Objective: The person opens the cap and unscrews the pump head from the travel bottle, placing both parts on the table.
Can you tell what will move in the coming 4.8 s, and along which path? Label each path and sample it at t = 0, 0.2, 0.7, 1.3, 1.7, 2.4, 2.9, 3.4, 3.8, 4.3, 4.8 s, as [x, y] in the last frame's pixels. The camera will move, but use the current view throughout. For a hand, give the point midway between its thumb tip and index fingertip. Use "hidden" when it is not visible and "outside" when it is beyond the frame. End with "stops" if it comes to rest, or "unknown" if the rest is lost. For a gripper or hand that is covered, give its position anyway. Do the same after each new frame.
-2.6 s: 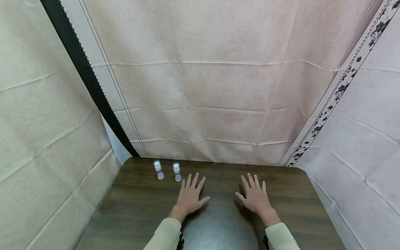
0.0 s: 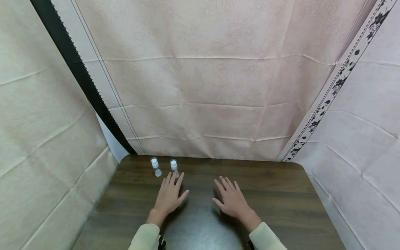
clear travel bottle: [176, 172] [176, 172] [176, 172] [176, 172] [176, 172] [176, 172] [175, 172] [176, 172] [177, 173] [179, 176] [184, 178]
clear plastic cap: [173, 163] [173, 163] [173, 163] [173, 163] [173, 163] [173, 163] [173, 163] [173, 163] [176, 163] [180, 165] [187, 167]
white pump head: [174, 166] [174, 166] [174, 166] [174, 166] [174, 166] [174, 166] [174, 166] [174, 166] [176, 166] [180, 168] [186, 170]
left hand: [184, 182] [179, 181] [172, 176] [169, 172] [171, 171] [172, 170] [173, 169] [174, 170] [176, 171] [179, 173] [184, 175]
right hand: [212, 189] [209, 191] [202, 194] [194, 197] [191, 199] [188, 201] [188, 201] [190, 200] [194, 196] [201, 191] [207, 186]

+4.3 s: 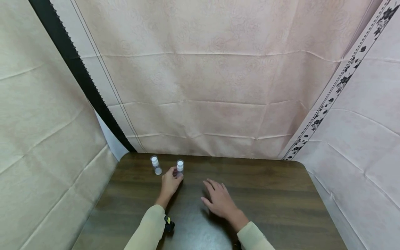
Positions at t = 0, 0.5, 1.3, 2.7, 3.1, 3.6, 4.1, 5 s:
clear travel bottle: [179, 174] [184, 176] [191, 180] [204, 180] [205, 181] [206, 181] [208, 181] [213, 182]
clear plastic cap: [180, 164] [188, 166] [198, 171] [215, 178] [217, 179] [218, 180] [220, 181] [224, 180]
white pump head: [180, 167] [186, 169] [196, 173] [211, 178] [213, 179] [215, 180] [216, 181] [220, 180]
left hand: [180, 172] [185, 174] [192, 178] [202, 180] [202, 180] [203, 181] [204, 182] [210, 181]
right hand: [202, 189] [207, 185] [209, 174] [211, 174] [213, 176] [213, 178] [213, 180] [219, 180]

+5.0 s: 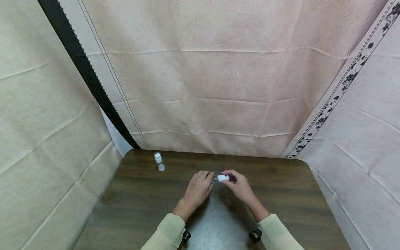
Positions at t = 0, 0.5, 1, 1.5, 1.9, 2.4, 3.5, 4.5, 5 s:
clear travel bottle: [215, 179] [219, 180] [223, 182] [227, 183] stops
clear plastic cap: [226, 178] [231, 180] [235, 181] [239, 182] stops
white pump head: [223, 178] [228, 180] [231, 181] [235, 182] stops
left hand: [212, 178] [217, 180] [221, 180] [225, 182] stops
right hand: [221, 177] [226, 179] [229, 181] [233, 182] stops

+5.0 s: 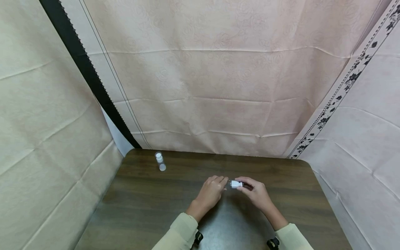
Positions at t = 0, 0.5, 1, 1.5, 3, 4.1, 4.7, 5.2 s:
clear travel bottle: [227, 185] [226, 186] [221, 183] [220, 182] [214, 181] stops
clear plastic cap: [241, 184] [241, 185] [240, 183] [242, 182] [245, 176] [239, 170] stops
white pump head: [236, 184] [234, 185] [229, 183] [229, 182] [222, 180] stops
left hand: [226, 183] [224, 185] [220, 183] [219, 182] [213, 181] stops
right hand: [235, 184] [236, 185] [238, 183] [240, 182] [243, 176] [236, 171] [234, 171] [233, 171]

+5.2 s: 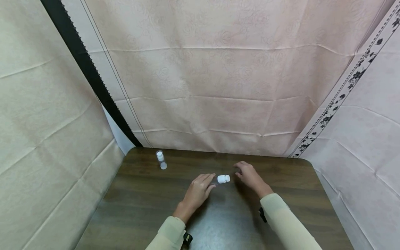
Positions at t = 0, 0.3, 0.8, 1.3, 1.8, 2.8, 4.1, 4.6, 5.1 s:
clear travel bottle: [214, 181] [214, 181] [213, 181] [213, 182] [214, 182] [216, 182] [220, 183] [222, 184] [223, 185]
white pump head: [223, 178] [223, 179] [222, 179] [222, 179] [222, 180] [224, 180] [229, 183] [231, 184] [232, 185]
left hand: [215, 180] [214, 180] [213, 181] [214, 181] [214, 182] [216, 181] [219, 183] stops
right hand: [234, 170] [234, 170] [234, 171] [233, 173] [232, 173] [237, 172] [234, 181] [230, 182] [228, 183]

